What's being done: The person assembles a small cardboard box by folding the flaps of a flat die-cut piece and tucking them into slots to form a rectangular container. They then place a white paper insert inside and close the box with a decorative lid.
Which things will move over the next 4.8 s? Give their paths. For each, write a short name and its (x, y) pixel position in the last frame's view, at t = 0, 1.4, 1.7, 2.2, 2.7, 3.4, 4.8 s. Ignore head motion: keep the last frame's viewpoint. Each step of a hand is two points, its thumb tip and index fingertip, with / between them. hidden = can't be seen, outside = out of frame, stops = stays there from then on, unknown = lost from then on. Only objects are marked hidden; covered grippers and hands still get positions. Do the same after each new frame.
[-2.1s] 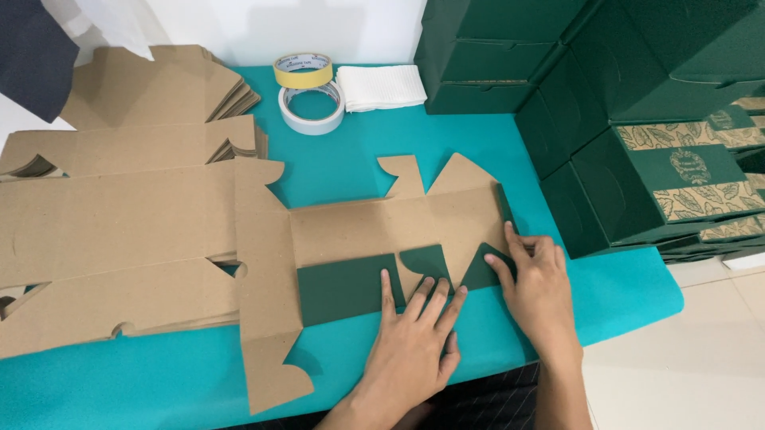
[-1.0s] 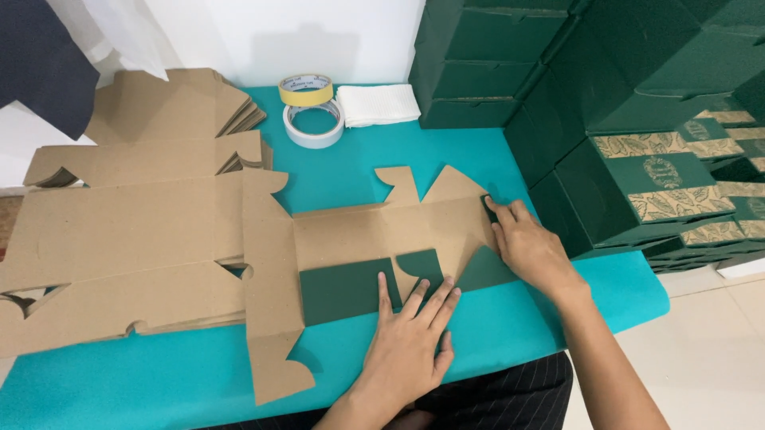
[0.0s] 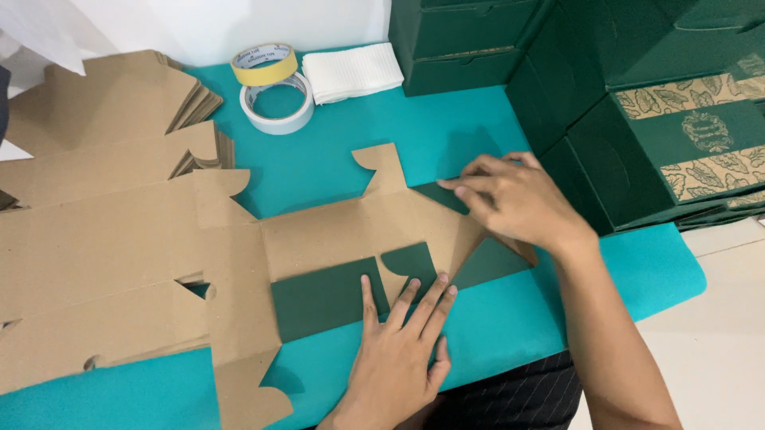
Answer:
green leaf-patterned cardboard box: (359, 248) (357, 248) (356, 250) (342, 267) (355, 264) (359, 270) (382, 259)
left hand: (448, 344)/(455, 288) (449, 346)/(455, 293) (439, 392)/(450, 358) (224, 408)/(221, 390) (287, 357)/(275, 353) (272, 366)/(303, 344) (315, 337)/(302, 345)
right hand: (460, 191)/(442, 187) (406, 229)/(394, 214) (394, 239)/(380, 217) (346, 299)/(356, 288) (342, 337)/(352, 328) (345, 338)/(339, 335) (456, 309)/(458, 296)

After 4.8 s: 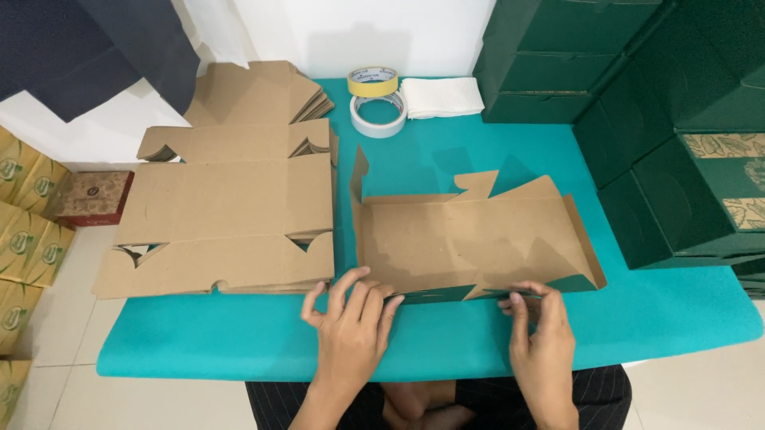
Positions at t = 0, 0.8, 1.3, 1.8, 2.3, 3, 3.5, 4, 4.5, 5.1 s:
green leaf-patterned cardboard box: (460, 241) (479, 237) (471, 233) (471, 238) (444, 233) (433, 231) (436, 232) (436, 234) (433, 229) (446, 231)
left hand: (398, 294)/(386, 299) (405, 306)/(396, 318) (413, 308)/(409, 310) (300, 309)/(303, 284) (423, 337)/(433, 326) (417, 287)/(419, 264) (434, 299)/(418, 295) (433, 295)/(419, 294) (425, 294)/(423, 297) (435, 298)/(429, 298)
right hand: (518, 297)/(519, 287) (470, 303)/(466, 295) (445, 313)/(440, 299) (496, 312)/(498, 300) (515, 214)/(497, 228) (479, 406)/(478, 353) (500, 325)/(508, 327) (510, 319)/(515, 324) (488, 323)/(486, 321) (476, 317)/(472, 316)

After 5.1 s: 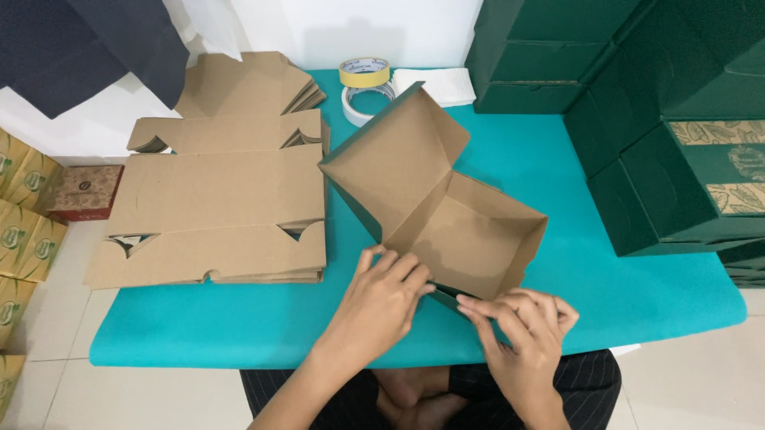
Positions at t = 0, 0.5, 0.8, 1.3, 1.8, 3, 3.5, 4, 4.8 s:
green leaf-patterned cardboard box: (436, 217) (441, 215) (431, 223) (429, 225) (433, 225) (442, 231) (426, 235) (418, 215) (414, 241)
left hand: (426, 284)/(421, 284) (416, 307)/(412, 292) (401, 294)/(404, 292) (393, 290)/(393, 286) (403, 298)/(412, 278) (401, 309)/(415, 282) (409, 323)/(366, 267) (373, 278)/(352, 227) (372, 286)/(361, 267)
right hand: (466, 302)/(463, 300) (475, 301)/(465, 294) (467, 307)/(466, 307) (461, 312)/(458, 314) (458, 313)/(453, 309) (444, 325)/(440, 303) (521, 292)/(511, 256) (521, 200)/(505, 190) (424, 95)/(422, 82)

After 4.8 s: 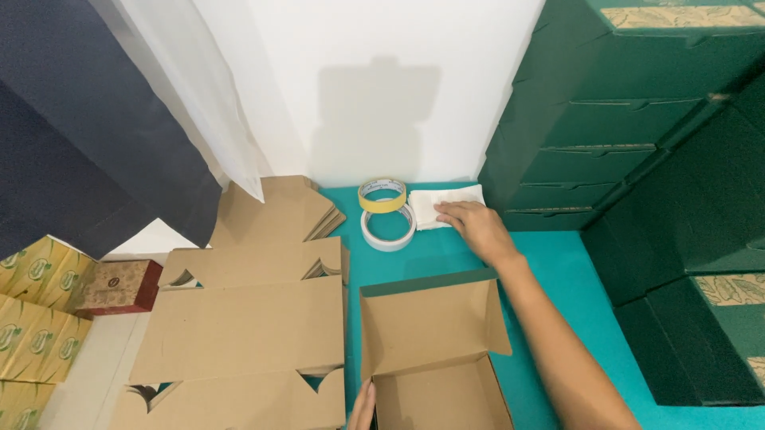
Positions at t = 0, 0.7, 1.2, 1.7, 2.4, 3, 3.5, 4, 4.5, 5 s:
green leaf-patterned cardboard box: (433, 364) (436, 365) (436, 368) (439, 368) (435, 379) (435, 386) (439, 397) (449, 426) stops
white paper napkin: (445, 204) (448, 203) (447, 203) (447, 204) outside (435, 428) outside outside hidden hidden
left hand: (389, 416)/(377, 386) (400, 425)/(378, 384) (403, 426)/(380, 385) (395, 429)/(379, 379) outside/(365, 390) outside/(367, 389) (333, 414)/(326, 378) (358, 392)/(369, 357) outside outside
right hand: (440, 221)/(436, 207) (442, 219)/(444, 212) (455, 222)/(437, 207) (453, 220)/(439, 201) outside outside (532, 348)/(560, 310) (537, 393)/(538, 351) outside/(513, 425) outside/(508, 429)

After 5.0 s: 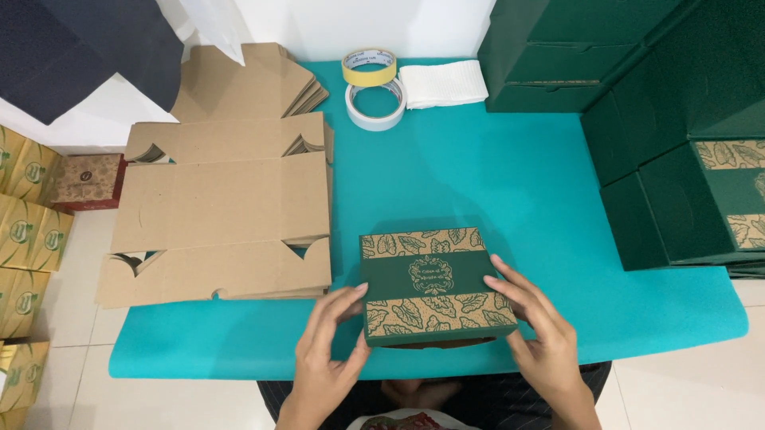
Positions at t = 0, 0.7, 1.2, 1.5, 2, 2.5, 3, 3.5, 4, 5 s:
green leaf-patterned cardboard box: (433, 284) (428, 286) (425, 288) (425, 286) (423, 284) (426, 284) (440, 280) (538, 279) outside outside
left hand: (369, 328)/(364, 288) (371, 346)/(378, 309) (367, 343)/(378, 317) (387, 324)/(397, 278) (414, 283)/(395, 228) (397, 351)/(348, 285) (407, 347)/(377, 291) (433, 312)/(429, 285) (703, 307)/(738, 237) (734, 256)/outside
right hand: (515, 319)/(487, 282) (492, 343)/(474, 306) (488, 344)/(466, 313) (453, 312)/(456, 265) (437, 286)/(446, 234) (471, 344)/(492, 281) (496, 338)/(508, 294) (693, 344)/(677, 284) outside outside

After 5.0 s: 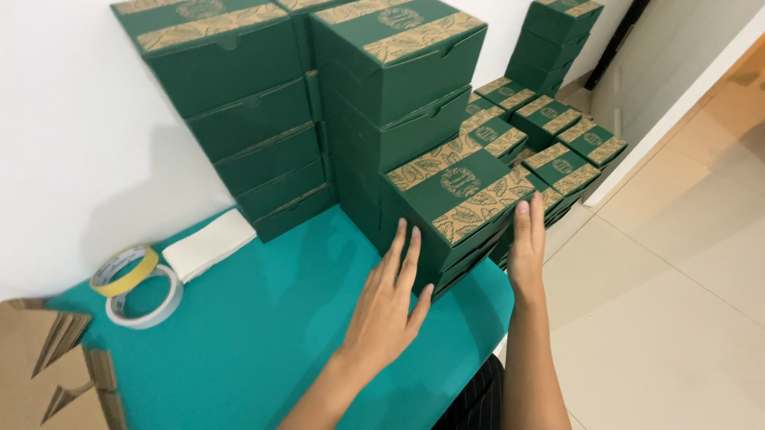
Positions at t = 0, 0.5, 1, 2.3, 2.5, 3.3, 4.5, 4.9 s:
green leaf-patterned cardboard box: (460, 197) (447, 209) stops
flat die-cut cardboard blank: (42, 382) (42, 382) (42, 382) outside outside (254, 421) (255, 409) (248, 416)
left hand: (435, 285)/(419, 232) outside/(355, 403) outside outside outside outside outside outside
right hand: (524, 207)/(539, 192) (501, 342)/(493, 313) outside (139, 406)/(134, 405) (154, 389)/(143, 370) outside outside/(342, 393) outside

